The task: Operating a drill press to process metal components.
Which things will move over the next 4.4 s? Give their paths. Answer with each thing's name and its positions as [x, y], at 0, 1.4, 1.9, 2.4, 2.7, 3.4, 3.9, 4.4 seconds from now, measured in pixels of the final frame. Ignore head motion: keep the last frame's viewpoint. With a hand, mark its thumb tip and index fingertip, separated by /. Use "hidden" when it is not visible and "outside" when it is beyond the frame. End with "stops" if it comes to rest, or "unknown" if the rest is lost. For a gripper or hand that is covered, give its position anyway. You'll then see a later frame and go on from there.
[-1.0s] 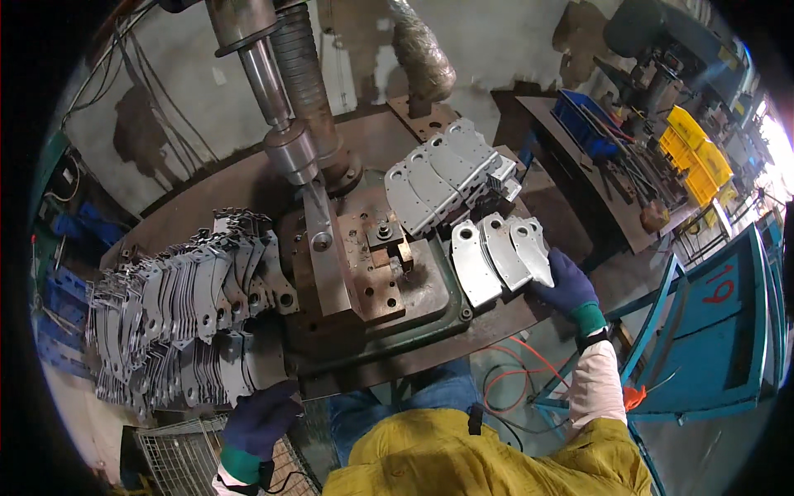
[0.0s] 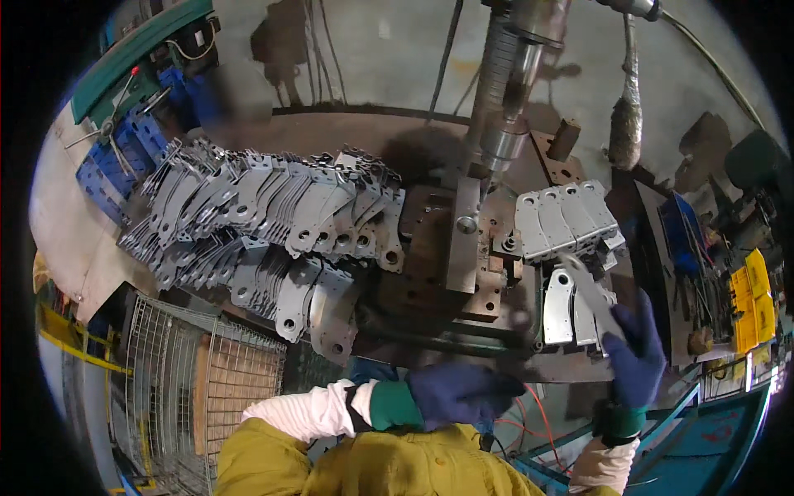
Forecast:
curved gray metal plate: [593, 299] [333, 262] [328, 287] [358, 309] [379, 307] [372, 287] [387, 252] [429, 249]
orange air blow gun: hidden [609, 480] [640, 441] [551, 383] [554, 332] [622, 354] [616, 488] [609, 484]
left hand: [502, 414]/[527, 385] [328, 319]/[327, 295] [325, 333]/[320, 309] [348, 357]/[352, 330] [362, 359]/[369, 334] [351, 352]/[354, 311] [364, 289]/[360, 258] [413, 256]/[418, 261]
right hand: [606, 342]/[643, 292] [597, 470]/[617, 478] [615, 430]/[628, 416] [534, 391]/[551, 354] [532, 364]/[540, 348] [595, 361]/[591, 354] [612, 475]/[617, 482] [587, 448]/[594, 443]

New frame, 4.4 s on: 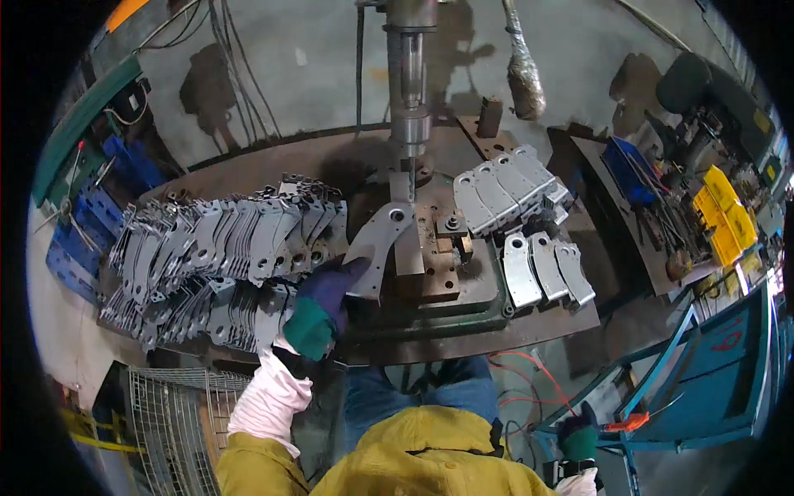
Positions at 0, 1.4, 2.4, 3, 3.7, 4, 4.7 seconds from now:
curved gray metal plate: [375, 247] [400, 249] [397, 252] [395, 249] [408, 240] [407, 230] [404, 225]
wrapped drill press feed lever: [524, 79] [516, 52] [514, 42] [511, 43] [536, 74] [524, 67] [514, 58]
left hand: [361, 257]/[368, 262] [397, 282]/[389, 266] [398, 279]/[388, 266] [400, 309]/[399, 268] [396, 257]/[387, 255] [378, 246]/[387, 236] [383, 241]/[382, 232]
right hand: [597, 395]/[604, 389] [493, 31]/[497, 42] [490, 15]/[495, 34] [486, 17]/[495, 32] [507, 53]/[516, 75] [492, 50]/[504, 67] [490, 38]/[498, 50]

